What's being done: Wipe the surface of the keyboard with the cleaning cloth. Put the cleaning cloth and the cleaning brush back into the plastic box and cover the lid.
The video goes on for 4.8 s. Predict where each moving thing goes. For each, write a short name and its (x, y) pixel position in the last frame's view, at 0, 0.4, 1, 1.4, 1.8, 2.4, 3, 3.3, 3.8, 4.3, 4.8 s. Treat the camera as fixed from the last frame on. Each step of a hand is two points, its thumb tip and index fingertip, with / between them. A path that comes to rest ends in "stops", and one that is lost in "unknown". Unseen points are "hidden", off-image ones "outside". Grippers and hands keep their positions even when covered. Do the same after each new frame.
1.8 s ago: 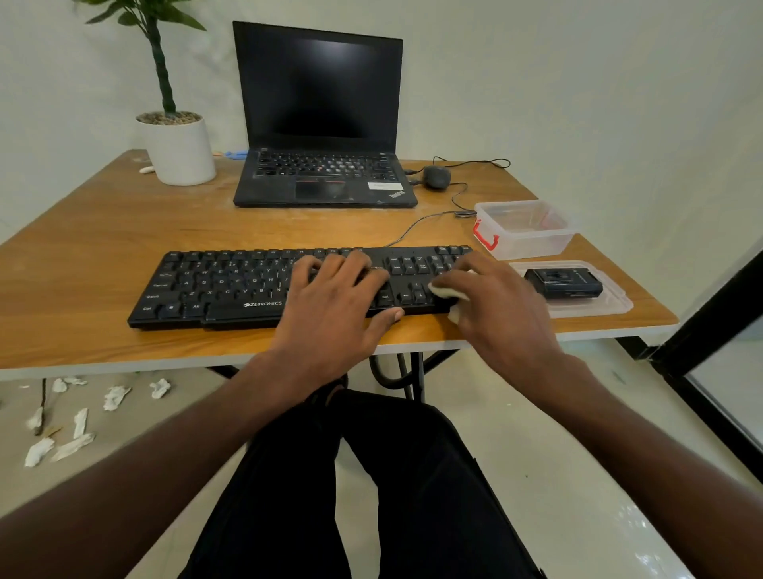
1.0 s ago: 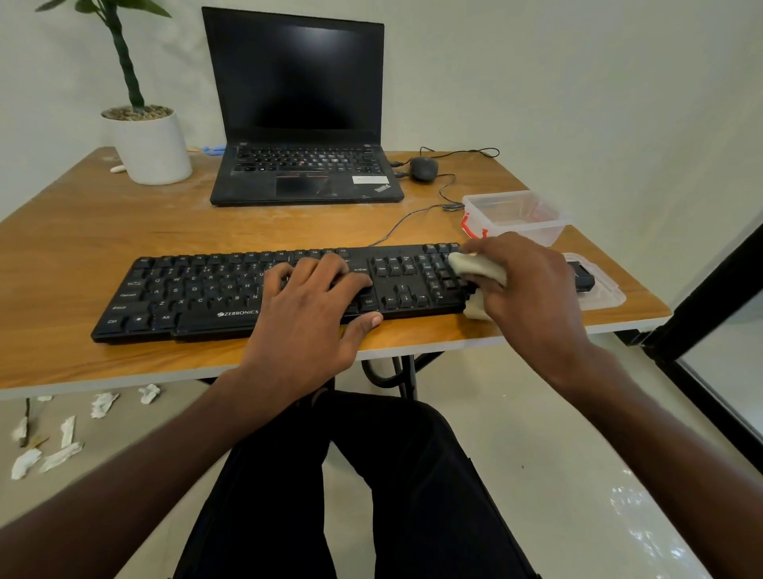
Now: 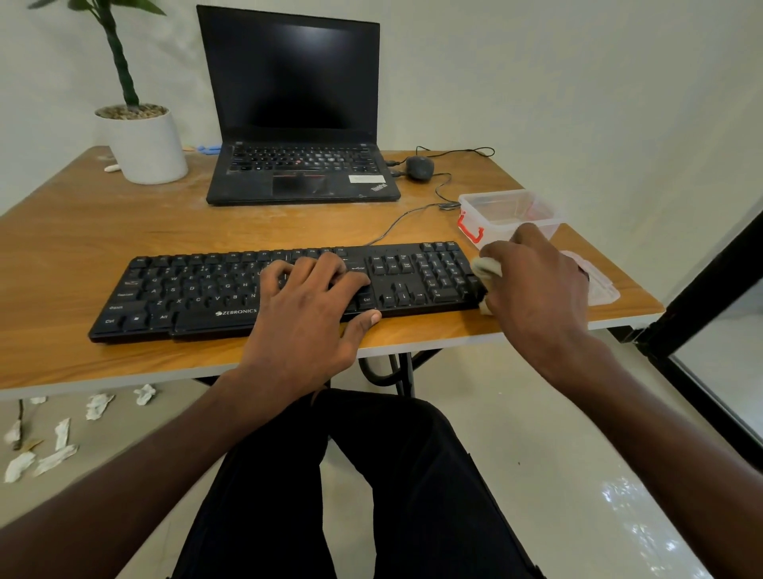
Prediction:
beige cleaning cloth: (486, 270) (477, 305) (474, 277) (405, 299) (432, 315) (402, 297) (409, 279) (428, 260) (536, 166) (558, 191) (563, 263)
left hand: (372, 311)/(358, 280) (372, 312)/(357, 280) (372, 310)/(357, 281) (373, 311)/(358, 280) (374, 304)/(360, 283) (378, 256)/(379, 261) (385, 259)/(389, 248) (406, 258)/(402, 235) (511, 167)/(519, 150) (529, 203)/(538, 189) (519, 259)/(543, 252)
right hand: (496, 280)/(491, 247) (484, 296)/(483, 282) (480, 288)/(474, 258) (421, 309)/(396, 279) (427, 287)/(422, 267) (414, 287)/(418, 261) (428, 291)/(426, 260) (458, 269)/(454, 244) (565, 179)/(570, 155) (583, 202)/(580, 185) (622, 269)/(591, 245)

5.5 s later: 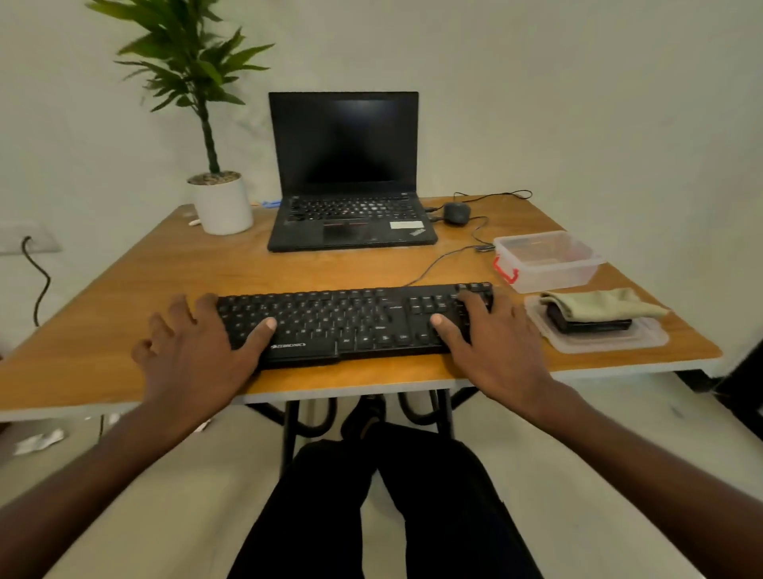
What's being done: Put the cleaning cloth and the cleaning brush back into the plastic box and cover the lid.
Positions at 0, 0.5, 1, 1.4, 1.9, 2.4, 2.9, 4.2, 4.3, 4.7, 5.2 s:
black external keyboard: (352, 322) (348, 280) (345, 264) (345, 263) (339, 261) stops
beige cleaning cloth: (598, 304) (598, 304) (598, 304) (598, 304) (598, 304) (601, 303) (609, 302) (558, 250) (548, 253) (543, 257) (549, 259)
left hand: (267, 319)/(214, 307) (281, 302)/(228, 267) (268, 288)/(251, 292) (264, 282)/(251, 295) (306, 274)/(301, 277) (554, 266)/(534, 298) (569, 285)/(540, 284) (545, 256)/(530, 256) (543, 257)/(530, 260) stops
right hand: (439, 316)/(464, 295) (414, 270)/(440, 258) (418, 260)/(435, 262) (425, 256)/(436, 260) (438, 256)/(435, 254) (645, 273)/(652, 296) (628, 287)/(638, 286) (573, 243)/(555, 243) (561, 250)/(556, 250) (540, 263)/(542, 256) (529, 263)/(533, 262)

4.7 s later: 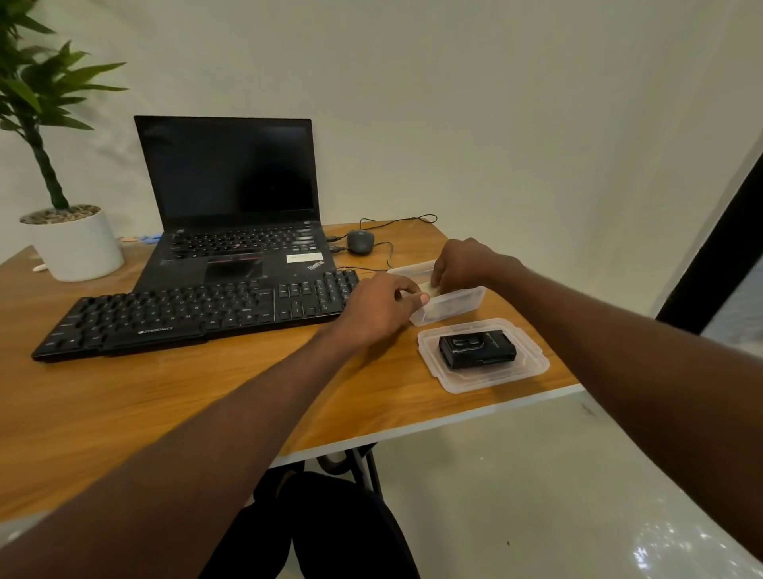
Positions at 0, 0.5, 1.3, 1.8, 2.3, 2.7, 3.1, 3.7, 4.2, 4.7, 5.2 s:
beige cleaning cloth: (429, 290) (428, 295) (427, 308) stops
black cleaning brush: (477, 349) (477, 349) (475, 342) (434, 278) (434, 293) (458, 301) stops
clear plastic box with red clips: (444, 298) (443, 299) (439, 294) (428, 295) (431, 299) (442, 304) (448, 308) stops
clear plastic lid: (483, 357) (483, 357) (483, 357) (483, 357) (483, 357) (483, 357) (481, 363) (451, 263) (445, 286) stops
left hand: (426, 294)/(421, 293) (423, 295)/(419, 294) (472, 358)/(450, 322) (397, 312)/(391, 280) (409, 321)/(393, 282) (409, 317)/(397, 297) (444, 354)/(430, 364) (399, 290)/(401, 272) (394, 305)/(394, 286) (401, 291)/(391, 287) (412, 328)/(398, 289)
right hand: (433, 292)/(437, 284) (422, 294)/(427, 292) (494, 362)/(474, 325) (446, 288)/(439, 268) (451, 287)/(444, 288) (497, 264)/(477, 258) (522, 350)/(531, 353) (509, 279)/(503, 250) (510, 301)/(494, 277) (469, 293)/(473, 271) (463, 316)/(463, 293)

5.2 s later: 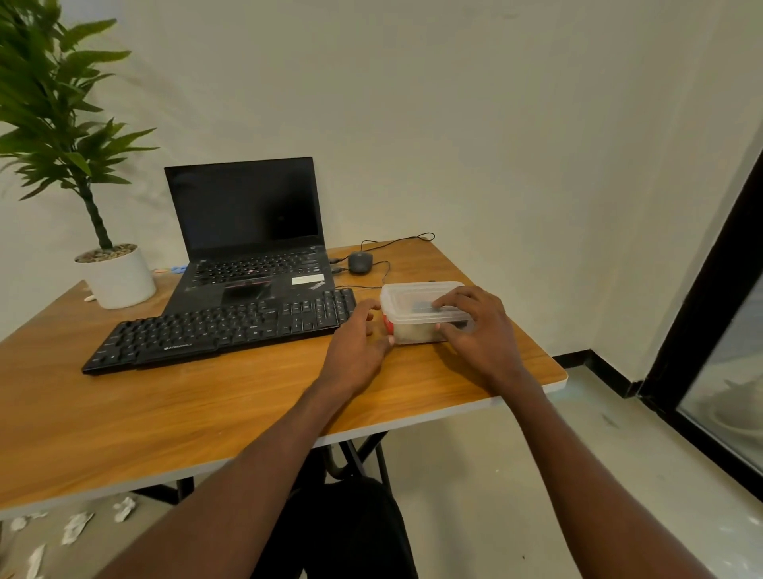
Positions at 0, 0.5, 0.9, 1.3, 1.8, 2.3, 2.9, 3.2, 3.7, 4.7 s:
left hand: (394, 338)/(381, 304) (378, 330)/(357, 298) (374, 323)/(360, 290) (396, 324)/(393, 307) (394, 323)/(393, 316) (395, 324)/(392, 315) (393, 324)/(392, 317) (397, 328)/(395, 318) (399, 328)/(395, 316) (391, 324)/(385, 315)
right hand: (440, 326)/(440, 304) (439, 331)/(437, 308) (446, 330)/(433, 309) (474, 309)/(465, 286) (505, 294)/(483, 316) (488, 297)/(483, 296) (488, 298)/(495, 291) (499, 302)/(506, 288) (497, 301)/(488, 310) (468, 314)/(463, 294)

